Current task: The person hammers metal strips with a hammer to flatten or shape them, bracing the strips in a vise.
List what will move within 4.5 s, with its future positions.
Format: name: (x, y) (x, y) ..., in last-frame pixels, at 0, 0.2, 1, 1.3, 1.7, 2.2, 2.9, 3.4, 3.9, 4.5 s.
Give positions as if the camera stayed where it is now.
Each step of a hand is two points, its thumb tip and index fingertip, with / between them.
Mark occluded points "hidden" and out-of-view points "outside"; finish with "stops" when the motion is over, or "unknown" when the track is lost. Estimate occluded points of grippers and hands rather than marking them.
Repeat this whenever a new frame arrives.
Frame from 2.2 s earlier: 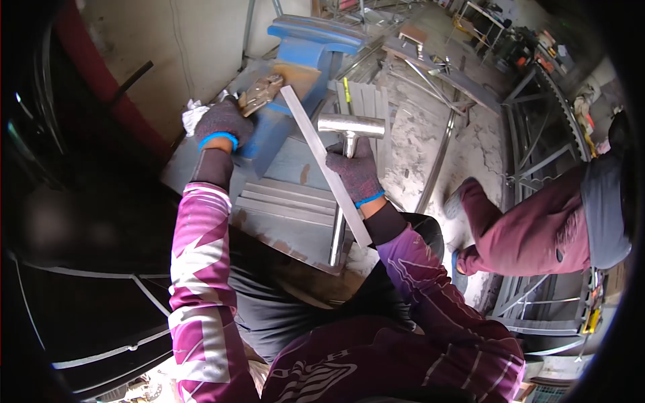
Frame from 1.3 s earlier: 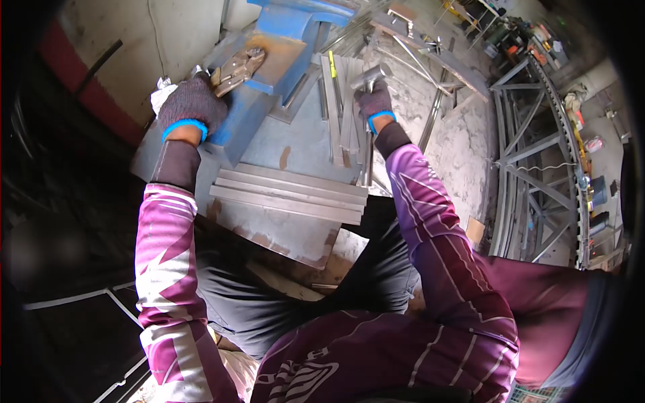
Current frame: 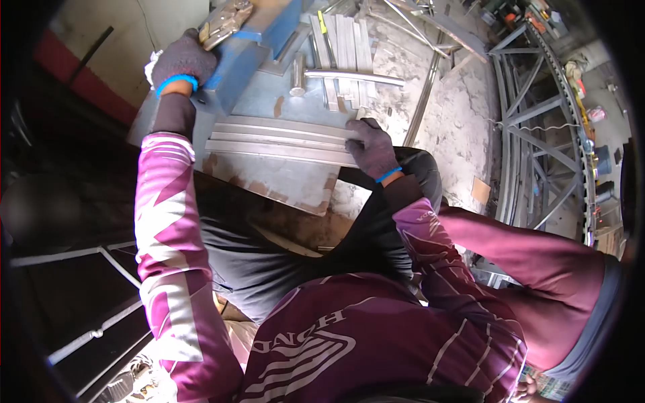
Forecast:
locking pliers: (224, 25) (205, 25) (136, 62) (134, 62) (145, 59) (181, 51) (204, 19) (228, 36) stops
flat metal strip: (287, 125) (284, 136) (276, 131) (334, 44) outside outside outside outside outside outside
left hand: (205, 51)/(197, 38) (195, 59)/(184, 50) (167, 82)/(158, 73) (164, 84)/(158, 74) (166, 85)/(160, 79) (195, 84)/(184, 65) (195, 59)/(196, 36) (208, 60)/(208, 48) stops
right hand: (349, 144)/(349, 126) (349, 147)/(347, 133) (371, 133)/(365, 126) (436, 102)/(426, 106) (306, 32)/(297, 28) (280, 24)/(269, 16) (270, 25)/(250, 16) (266, 19)/(249, 19) stops

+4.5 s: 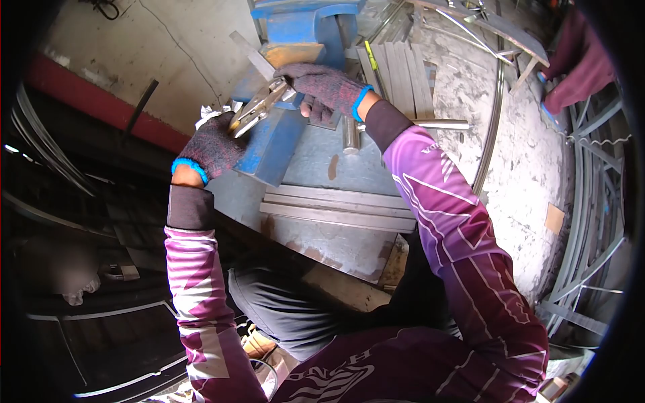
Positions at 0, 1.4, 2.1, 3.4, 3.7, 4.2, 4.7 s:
steel hammer with metal handle: (369, 127) (366, 110) (292, 39) (300, 71) (301, 77) (367, 81) (421, 65)
locking pliers: (259, 106) (262, 102) (261, 103) (257, 98) (245, 97) (258, 101) (259, 97)
flat metal strip: (264, 66) (248, 63) (242, 67) (249, 63) (253, 67) (272, 72) (275, 74)
left hand: (242, 136)/(241, 123) (232, 135)/(233, 121) (228, 137)/(230, 120) (241, 132)/(235, 125) (237, 135)/(231, 126) (244, 133)/(236, 126) (244, 133)/(239, 124)
right hand: (294, 81)/(278, 77) (374, 111)/(376, 105) (304, 53)/(313, 51) (281, 90)/(296, 74) (288, 97)/(295, 79) (352, 82)/(352, 72) (404, 66)/(403, 55)

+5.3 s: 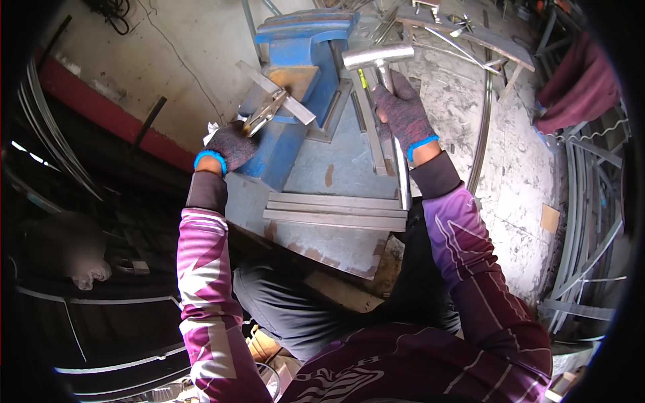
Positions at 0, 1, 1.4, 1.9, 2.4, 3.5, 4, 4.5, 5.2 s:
steel hammer with metal handle: (386, 86) (388, 89) (387, 89) (344, 73) (306, 65) (360, 126) (363, 120) (369, 117) (371, 119)
flat metal strip: (277, 93) (277, 92) (278, 91) (275, 91) (269, 92) (297, 107) stops
right hand: (374, 89)/(375, 78) (374, 91)/(375, 81) (374, 92)/(375, 82) (336, 81)/(335, 58) (301, 80)/(299, 53) (341, 134)/(351, 129) (346, 124)/(355, 124) (354, 118)/(364, 123) (355, 119)/(366, 126)

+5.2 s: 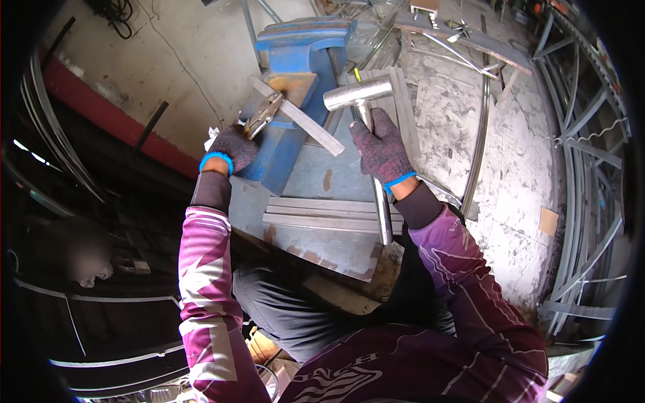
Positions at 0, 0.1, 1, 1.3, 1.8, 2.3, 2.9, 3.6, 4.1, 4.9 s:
steel hammer with metal handle: (367, 124) (368, 124) (258, 20) (304, 72) (340, 132) (360, 156) (357, 162) (358, 163) (365, 108) (321, 81)
flat metal strip: (298, 116) (298, 116) (293, 113) (294, 111) (296, 119) (310, 135) (314, 142) (313, 142) (319, 143) (318, 140)
right hand: (352, 124)/(362, 130) (353, 124)/(363, 130) (254, 39)/(262, 20) (299, 90)/(308, 70) (327, 147)/(329, 126) (348, 174)/(345, 147) (348, 178)/(350, 166) (346, 178)/(349, 165) (350, 117)/(355, 105) (308, 94)/(310, 73)

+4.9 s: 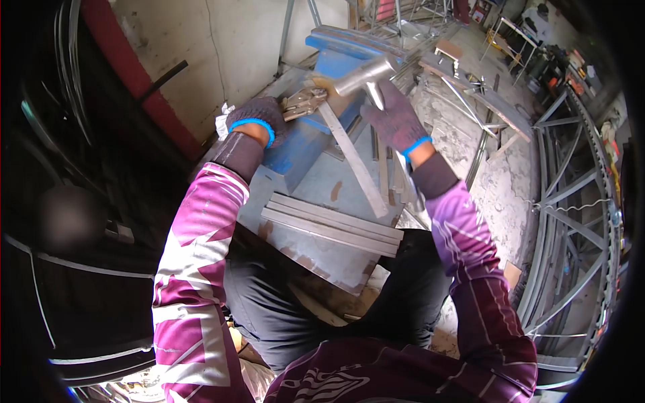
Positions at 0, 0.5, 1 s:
steel hammer with metal handle: (377, 101) (383, 166) (398, 188)
locking pliers: (302, 104) (296, 108) (290, 108)
flat metal strip: (349, 152) (345, 158) (358, 175)
right hand: (362, 108)/(368, 89) (367, 177)/(372, 149) (386, 199)/(386, 180)

